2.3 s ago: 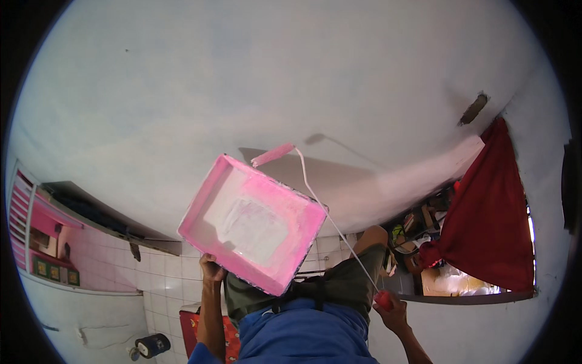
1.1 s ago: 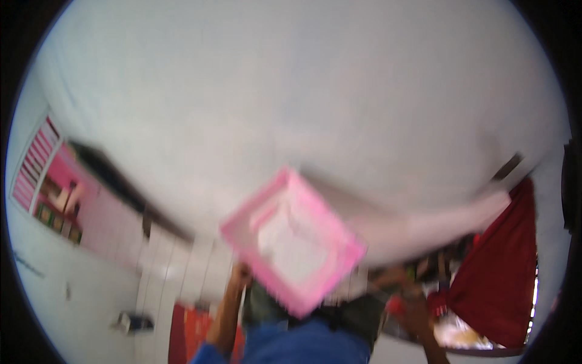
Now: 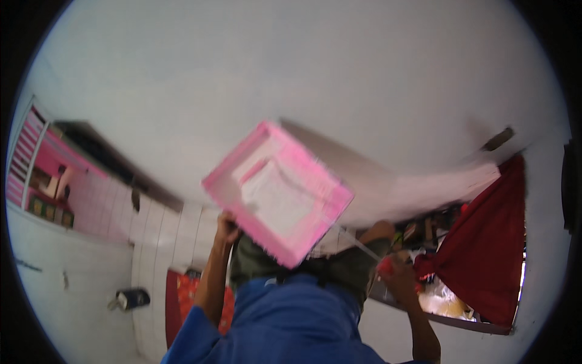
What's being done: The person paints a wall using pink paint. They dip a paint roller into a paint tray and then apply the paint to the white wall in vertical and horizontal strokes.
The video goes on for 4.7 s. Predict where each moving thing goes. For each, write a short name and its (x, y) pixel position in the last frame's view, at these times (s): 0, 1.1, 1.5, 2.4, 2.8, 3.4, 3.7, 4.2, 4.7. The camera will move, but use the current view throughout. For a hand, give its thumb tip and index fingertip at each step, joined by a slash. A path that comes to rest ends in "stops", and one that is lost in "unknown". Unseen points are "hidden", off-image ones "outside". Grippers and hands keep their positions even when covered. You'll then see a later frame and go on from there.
pink paint tray: (277, 193) (260, 191) (263, 194) (261, 196) (257, 195) (257, 197) (258, 198) (252, 199) (251, 201)
long-handled pink paint roller: (323, 213) (351, 233) (322, 231) (411, 164) (395, 163) (416, 152) (402, 145) (378, 135) (360, 165)
left hand: (229, 218)/(230, 213) (221, 220)/(231, 205) (224, 221)/(232, 211) (217, 222)/(221, 212) (215, 223)/(222, 210) (219, 225)/(223, 214) (215, 225)/(220, 215) (215, 229)/(215, 224) (215, 230)/(214, 226)
right hand: (374, 274)/(383, 262) (435, 292)/(439, 281) (388, 287)/(396, 282) (378, 253)/(385, 253) (370, 251)/(380, 250) (380, 245)/(390, 244) (361, 224)/(369, 226) (353, 205)/(360, 208) (342, 217)/(347, 219)

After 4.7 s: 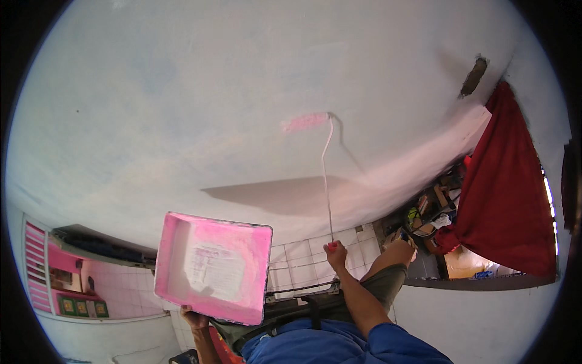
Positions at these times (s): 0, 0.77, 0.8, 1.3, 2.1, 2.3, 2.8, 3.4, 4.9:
long-handled pink paint roller: (326, 180) (320, 181) (319, 177) (332, 108) (346, 185) (353, 169) (356, 173) (374, 106) (324, 136)
left hand: (189, 305)/(188, 301) (187, 306)/(185, 303) (188, 305)/(186, 301) (190, 303)/(190, 293) (186, 301)/(187, 289) (185, 302)/(186, 289) (185, 301)/(186, 289) (188, 300)/(188, 293) (190, 303)/(191, 287)
right hand: (323, 244)/(331, 244) (320, 247)/(326, 246) (320, 244)/(326, 243) (327, 209)/(333, 208) (340, 253)/(345, 251) (339, 242)/(345, 240) (343, 243)/(349, 239) (363, 205)/(367, 205) (325, 232)/(329, 233)

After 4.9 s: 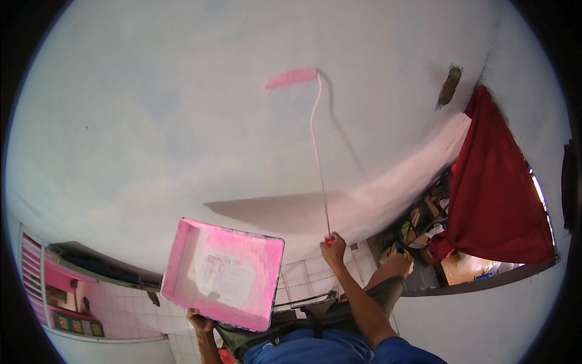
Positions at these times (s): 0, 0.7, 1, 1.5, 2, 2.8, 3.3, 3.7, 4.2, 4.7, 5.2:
pink paint tray: (224, 273) (225, 273) (223, 274) (223, 276) (223, 276) (221, 283) (218, 286) (219, 287) (219, 284) stops
long-handled pink paint roller: (317, 153) (294, 127) (296, 174) (280, 161) (294, 203) (283, 162) (297, 212) (277, 188) (273, 192) (278, 199) (281, 176)
left hand: (196, 312)/(198, 296) (197, 313)/(197, 304) (198, 310)/(197, 305) (197, 313)/(197, 303) (197, 314)/(196, 304) (203, 323)/(199, 313) (203, 326)/(199, 314) (201, 325)/(198, 322) (202, 327)/(200, 322) (204, 328)/(199, 315) (202, 326)/(197, 315)
right hand: (323, 239)/(327, 239) (309, 227)/(313, 225) (309, 253)/(312, 252) (302, 242)/(304, 240) (308, 267)/(312, 265) (294, 230)/(298, 229) (315, 263)/(317, 261) (295, 243)/(299, 240) (283, 248)/(288, 245) (289, 256)/(293, 252) (290, 241)/(294, 239)

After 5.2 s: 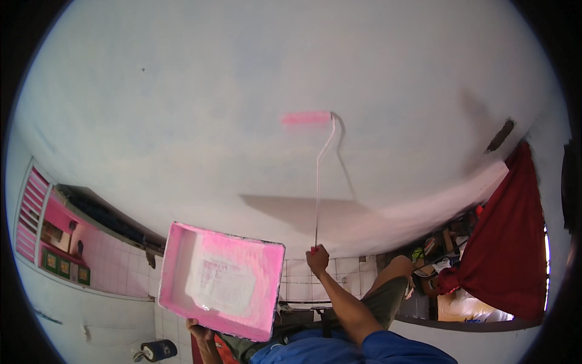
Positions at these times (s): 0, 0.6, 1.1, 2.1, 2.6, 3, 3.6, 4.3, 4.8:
pink paint tray: (222, 280) (221, 271) (221, 272) (333, 300) (338, 297) (351, 309) (364, 331) (363, 322) (362, 322)
long-handled pink paint roller: (317, 180) (373, 126) (497, 227) (372, 315) (374, 316) (389, 321) (400, 356) (407, 359) (402, 356)
left hand: (196, 322)/(193, 310) (192, 312)/(192, 295) (187, 304)/(190, 288) (282, 303)/(293, 296) (284, 305)/(298, 290) (295, 322)/(311, 303) (310, 327)/(328, 316) (315, 320)/(327, 314) (311, 322)/(326, 310)
right hand: (309, 252)/(314, 251) (355, 250)/(363, 250) (429, 304)/(435, 302) outside outside outside outside unknown

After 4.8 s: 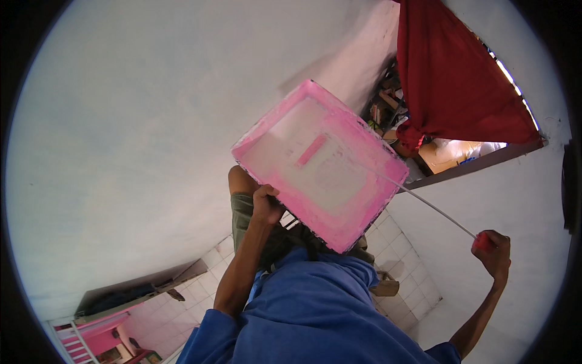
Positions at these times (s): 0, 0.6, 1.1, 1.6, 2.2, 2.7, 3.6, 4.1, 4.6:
pink paint tray: (320, 165) (334, 167) (331, 159) (333, 162) (320, 165) (310, 168) stops
long-handled pink paint roller: (391, 181) (416, 176) (412, 188) (408, 193) (415, 125) (376, 27) (362, 21) (359, 4) outside
left hand: (275, 191)/(283, 175) (285, 198)/(293, 182) (285, 186)/(294, 171) (289, 194)/(295, 183) (271, 201)/(276, 186) (261, 207)/(267, 191) (260, 211)/(265, 194) stops
right hand: (476, 248)/(482, 238) (488, 258)/(492, 250) (490, 264)/(496, 253) (480, 263)/(486, 255) (457, 219)/(462, 218) (409, 121)/(412, 122) (392, 104)/(397, 104) (385, 90)/(392, 91) (389, 54)/(395, 58)

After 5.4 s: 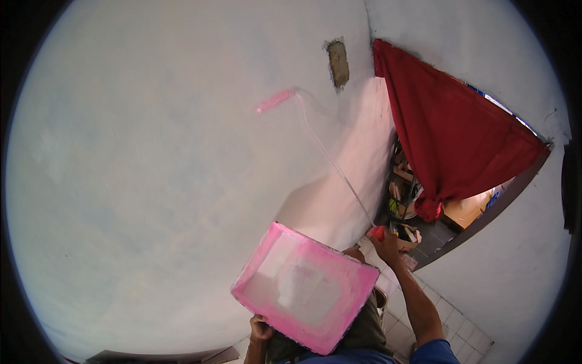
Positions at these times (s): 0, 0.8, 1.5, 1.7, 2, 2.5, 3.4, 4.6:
long-handled pink paint roller: (330, 157) (353, 100) (357, 91) (346, 102) (332, 28) (340, 115) (340, 93) (332, 37)
right hand: (371, 234)/(379, 233) (384, 176)/(390, 176) (381, 173)/(389, 173) (382, 179)/(390, 178) (374, 111)/(383, 115) (380, 189)/(387, 189) (380, 182)/(388, 180) (371, 123)/(379, 123)

